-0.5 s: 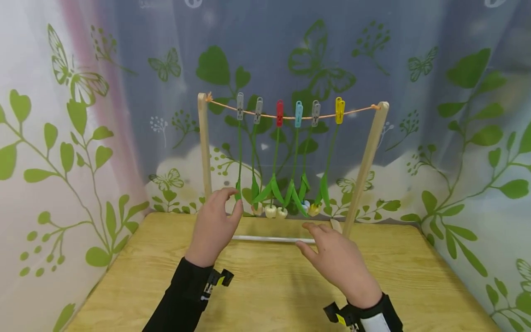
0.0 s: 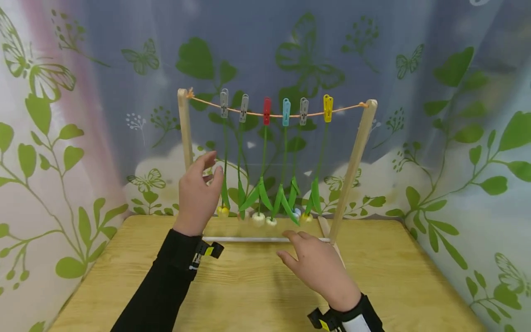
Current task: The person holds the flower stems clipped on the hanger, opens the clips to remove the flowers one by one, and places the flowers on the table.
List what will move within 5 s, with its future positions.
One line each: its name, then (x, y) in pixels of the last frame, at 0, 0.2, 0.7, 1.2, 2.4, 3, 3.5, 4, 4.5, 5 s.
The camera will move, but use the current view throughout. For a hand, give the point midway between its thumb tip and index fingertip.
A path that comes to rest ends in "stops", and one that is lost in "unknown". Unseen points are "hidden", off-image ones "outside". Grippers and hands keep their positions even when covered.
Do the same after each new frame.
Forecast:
yellow artificial tulip: (225, 169) (225, 169) (226, 168) (229, 174) (223, 177) (222, 177) (217, 175) (219, 179) (221, 183) (223, 184)
gray clothespin: (224, 103) (224, 103) (224, 103) (224, 103) (224, 103) (224, 103) (223, 112) (221, 116) stops
left hand: (223, 160) (224, 144) (229, 124) (234, 126) (232, 129) (231, 130) (228, 133) (230, 135) (231, 136) (229, 140)
right hand: (280, 240) (277, 242) (273, 255) (282, 254) (268, 140) (242, 98) (225, 104) (224, 111) stops

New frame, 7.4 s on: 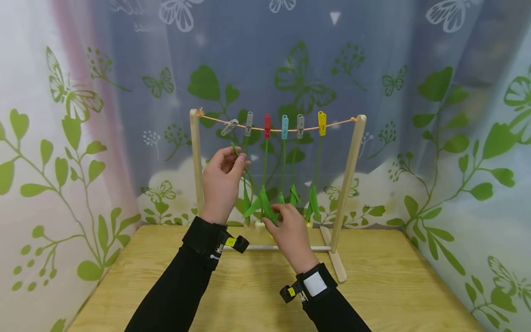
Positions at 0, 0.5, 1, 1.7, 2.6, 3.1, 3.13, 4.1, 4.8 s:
yellow artificial tulip: (255, 189) (264, 192) (272, 192) (282, 189) (287, 197) (286, 203) (285, 203) (286, 211) (285, 215)
left hand: (246, 154) (242, 158) (240, 159) (245, 175) (249, 198) (249, 202) (249, 203) (245, 212) (244, 215)
right hand: (266, 211) (277, 209) (287, 204) (303, 194) (305, 196) (305, 200) (305, 201) (305, 207) (302, 212)

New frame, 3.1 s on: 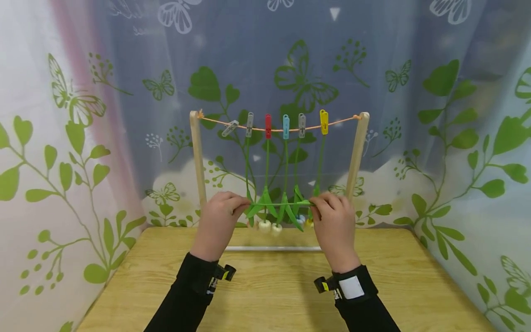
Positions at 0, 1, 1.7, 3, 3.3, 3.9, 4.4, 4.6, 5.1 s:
yellow artificial tulip: (288, 204) (288, 212) (287, 216) (285, 223) (285, 226) (285, 233) (285, 240) (285, 242) (284, 252)
left hand: (251, 204) (247, 214) (247, 216) (248, 222) (249, 224) (249, 231) (250, 235) (251, 237) (251, 245)
right hand: (308, 201) (307, 207) (305, 212) (303, 220) (302, 223) (301, 230) (302, 234) (302, 238) (302, 249)

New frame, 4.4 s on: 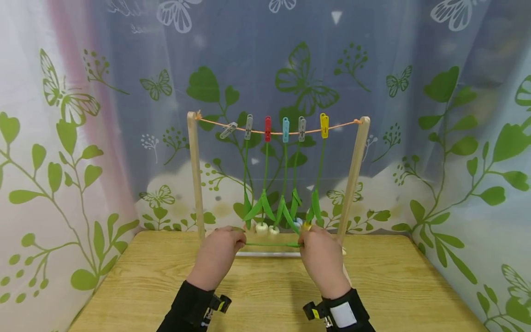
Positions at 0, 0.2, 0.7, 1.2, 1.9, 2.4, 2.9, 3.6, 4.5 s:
yellow artificial tulip: (283, 245) (282, 248) (281, 258) (281, 264) (280, 268) (280, 270) (279, 274) (280, 278) (280, 281)
left hand: (247, 241) (248, 242) (248, 251) (246, 258) (246, 261) (246, 264) (246, 267) (242, 270) (244, 272)
right hand: (300, 240) (300, 244) (300, 255) (299, 259) (302, 259) (300, 262) (299, 264) (298, 268) (296, 270)

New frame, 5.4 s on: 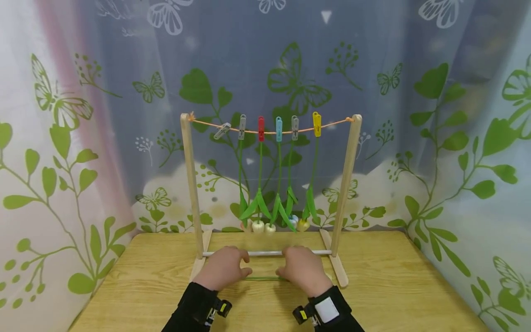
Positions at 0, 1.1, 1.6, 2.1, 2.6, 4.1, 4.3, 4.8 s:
left hand: (252, 263) (237, 170) (244, 153) (244, 148) (245, 151) stops
right hand: (279, 260) (277, 257) (276, 255) (274, 255) (269, 257) (253, 155) (249, 136) (244, 131)

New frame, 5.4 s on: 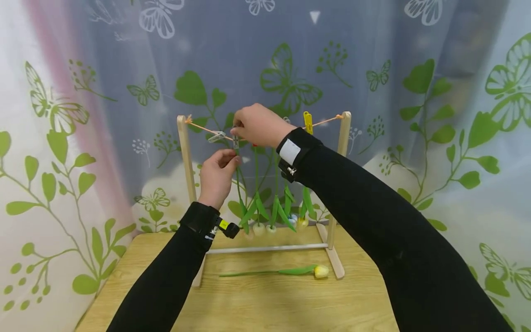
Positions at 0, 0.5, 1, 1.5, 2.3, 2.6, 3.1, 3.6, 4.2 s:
pale pink artificial tulip: (239, 192) (239, 192) (239, 193) (238, 195) (230, 192) (225, 193) (229, 194) (240, 194) (248, 190)
gray clothespin: (236, 139) (237, 140) (237, 139) (237, 138) (238, 125) (239, 134) stops
right hand: (235, 137) (236, 135) (235, 132) (236, 130) (238, 119) (244, 116) (256, 157) (255, 194) (258, 205)

